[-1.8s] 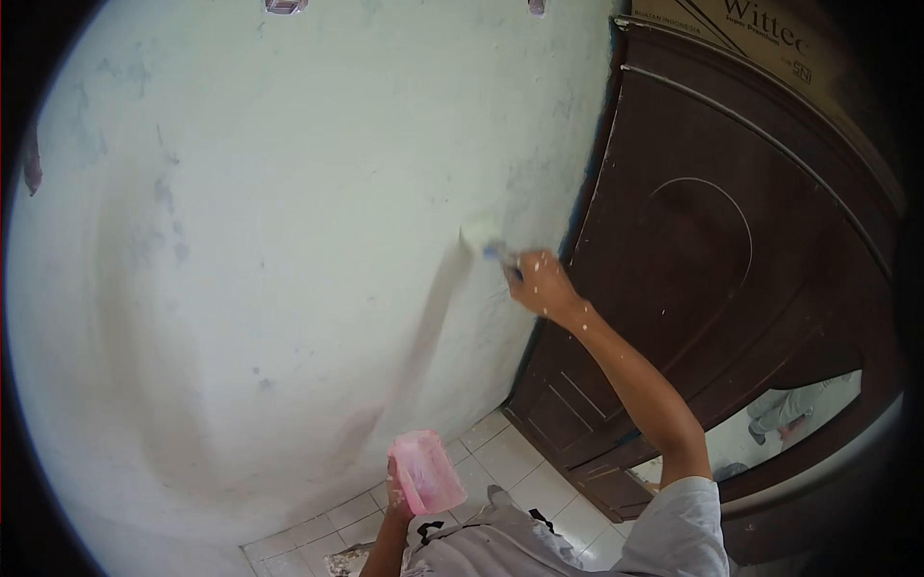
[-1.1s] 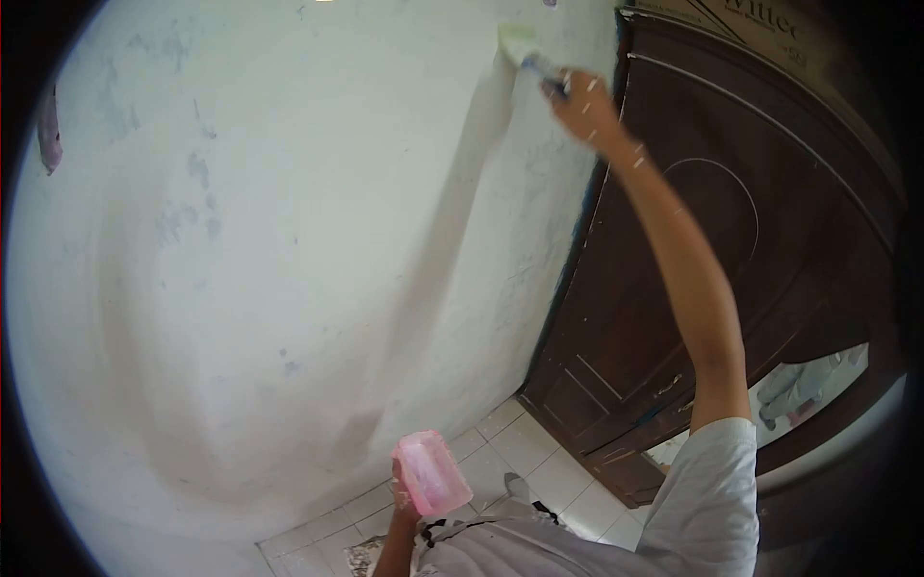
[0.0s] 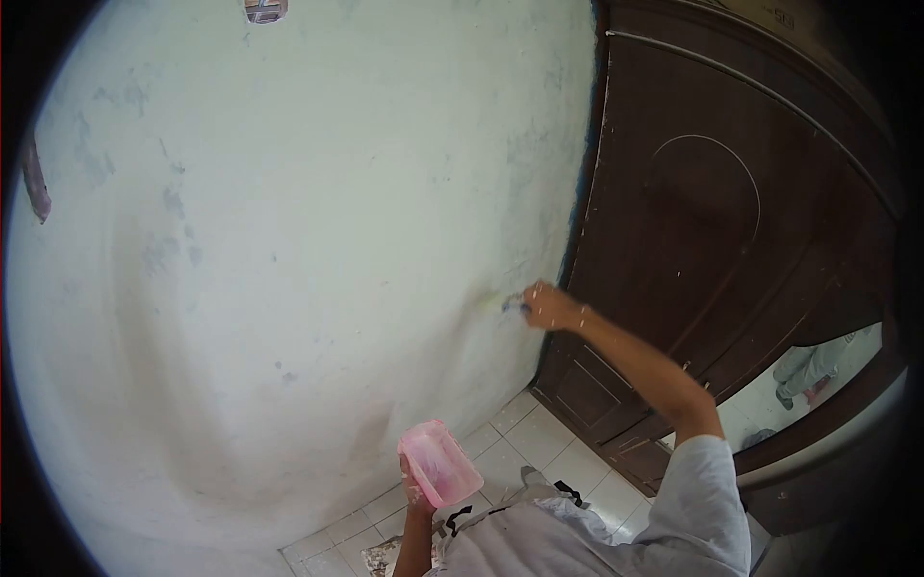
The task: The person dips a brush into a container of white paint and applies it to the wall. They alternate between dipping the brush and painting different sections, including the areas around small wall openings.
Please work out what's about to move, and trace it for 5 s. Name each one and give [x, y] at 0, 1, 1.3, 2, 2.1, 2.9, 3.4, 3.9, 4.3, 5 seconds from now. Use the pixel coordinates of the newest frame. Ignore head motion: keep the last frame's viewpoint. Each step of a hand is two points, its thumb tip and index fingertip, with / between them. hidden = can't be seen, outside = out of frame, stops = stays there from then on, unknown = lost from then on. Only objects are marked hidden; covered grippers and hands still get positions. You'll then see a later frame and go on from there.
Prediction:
paintbrush with blue handle: [510, 303] [498, 162] [490, 42] [431, 457] [424, 457] [423, 478] [415, 470] [411, 465] [418, 479] [397, 457]
pink plastic paint container: hidden [445, 459] [438, 458] [415, 463] [419, 466] [403, 468] [396, 470] [399, 471] [402, 472] [407, 475]
right hand: [525, 289]/[526, 283] [520, 169]/[522, 155] [500, 73]/[520, 67] [455, 461]/[446, 451] [448, 465]/[432, 453] [438, 479]/[430, 473] [432, 475]/[430, 471] [435, 469]/[426, 464] [438, 478]/[429, 473] [421, 468]/[419, 463]

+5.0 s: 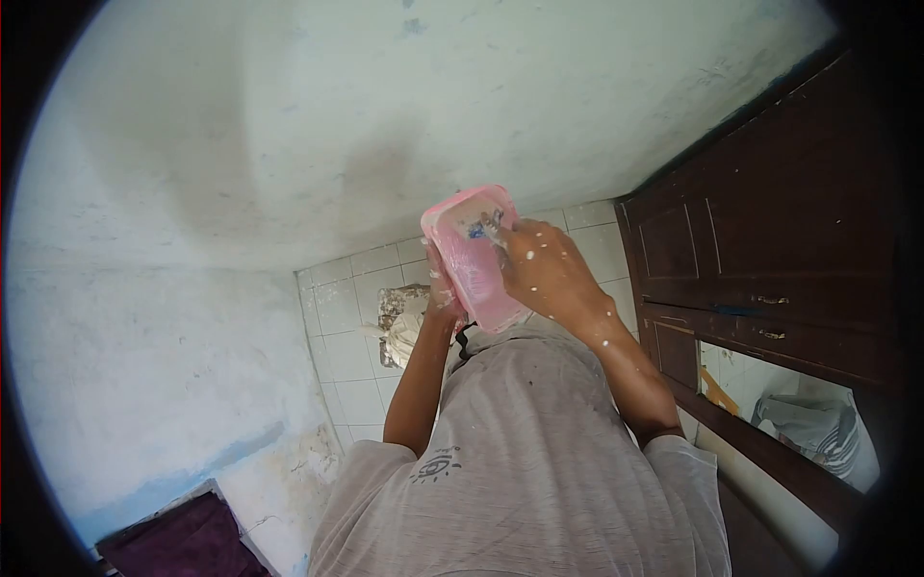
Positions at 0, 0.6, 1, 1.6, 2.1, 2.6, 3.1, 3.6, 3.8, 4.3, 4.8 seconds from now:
paintbrush with blue handle: [481, 226] [486, 291] [473, 245] [479, 237] [504, 257] [512, 264] [532, 270] [721, 141] [801, 41] [726, 20] hidden
pink plastic paint container: [475, 257] [463, 252] [461, 247] hidden hidden hidden hidden hidden hidden [530, 223] [525, 233]
right hand: [512, 260]/[511, 250] [517, 300]/[503, 286] [508, 267]/[494, 245] [515, 264]/[508, 247] [522, 271]/[532, 269] [526, 270]/[546, 269] [556, 275]/[558, 277] [726, 163]/[720, 154] [816, 73]/[823, 71] [746, 53]/[754, 56] unknown

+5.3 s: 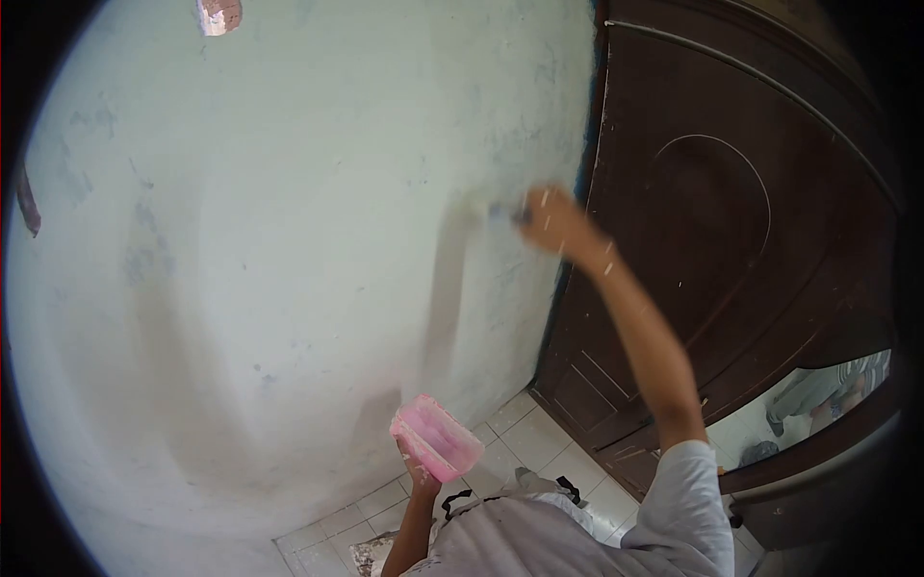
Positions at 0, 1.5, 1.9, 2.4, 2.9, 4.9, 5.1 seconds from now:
paintbrush with blue handle: [497, 211] [477, 42] [466, 229] outside [511, 0] [529, 30] outside
right hand: [521, 225]/[528, 208] [514, 68]/[524, 59] [493, 241]/[499, 232] outside [529, 9]/outside [551, 31]/[559, 16] [548, 8]/outside

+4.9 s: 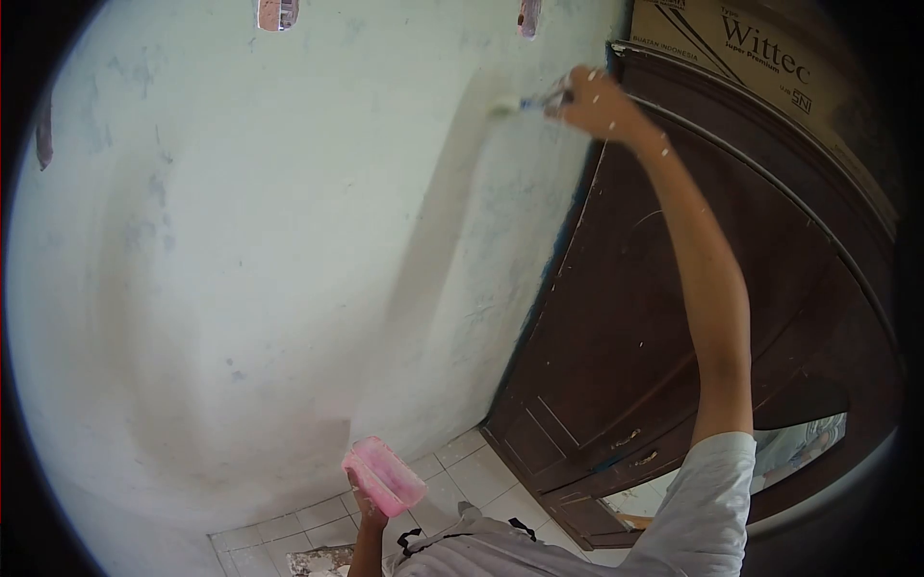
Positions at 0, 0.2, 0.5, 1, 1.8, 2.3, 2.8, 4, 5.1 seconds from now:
paintbrush with blue handle: [527, 104] [543, 56] [513, 214] [491, 198] [477, 273] [446, 131] [436, 4] [423, 212] [461, 19]
right hand: [549, 110]/[562, 91] [550, 86]/[557, 71] [535, 189]/[532, 174] [513, 215]/[514, 190] [492, 247]/[495, 231] [470, 158]/[467, 128] [478, 11]/outside [454, 221]/[447, 191] [495, 42]/[503, 25]

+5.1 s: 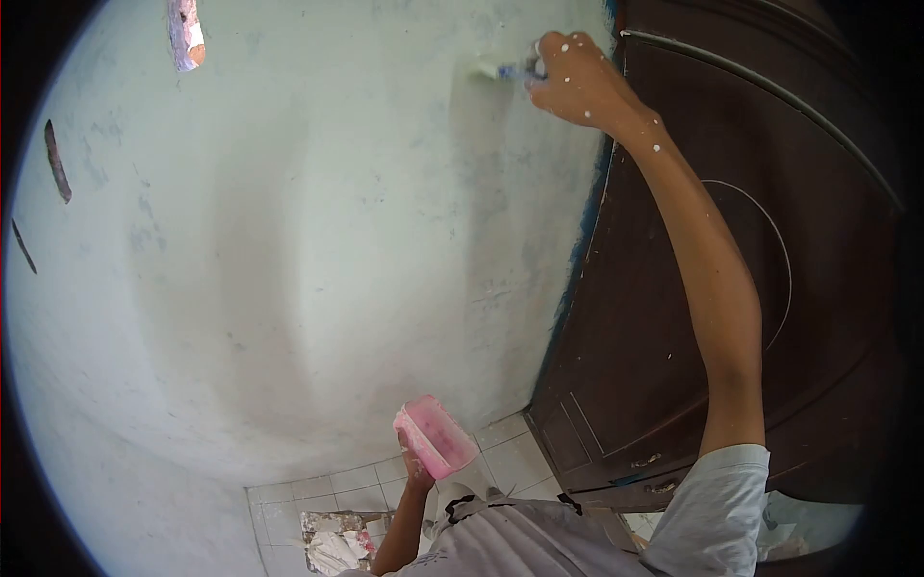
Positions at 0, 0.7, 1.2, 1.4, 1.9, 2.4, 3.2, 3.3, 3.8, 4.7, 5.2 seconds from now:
paintbrush with blue handle: [507, 72] [512, 114] [503, 307] [481, 394] [473, 442] [539, 236] [533, 106] [520, 181] [531, 129] [456, 499] [445, 545]
pink plastic paint container: hidden [433, 439] [430, 423] [424, 418] [442, 430] [420, 425] [437, 425] [438, 424] [437, 424] [440, 493] [440, 535]
right hand: [536, 97]/[547, 75] [539, 118]/[548, 95] [524, 309]/[522, 297] [502, 402]/[495, 391] [474, 442]/[480, 440] [554, 261]/[556, 254] [549, 146]/[556, 118] [533, 224]/[531, 187] [536, 195]/[546, 192] [473, 511]/[473, 501] [464, 553]/[461, 537]

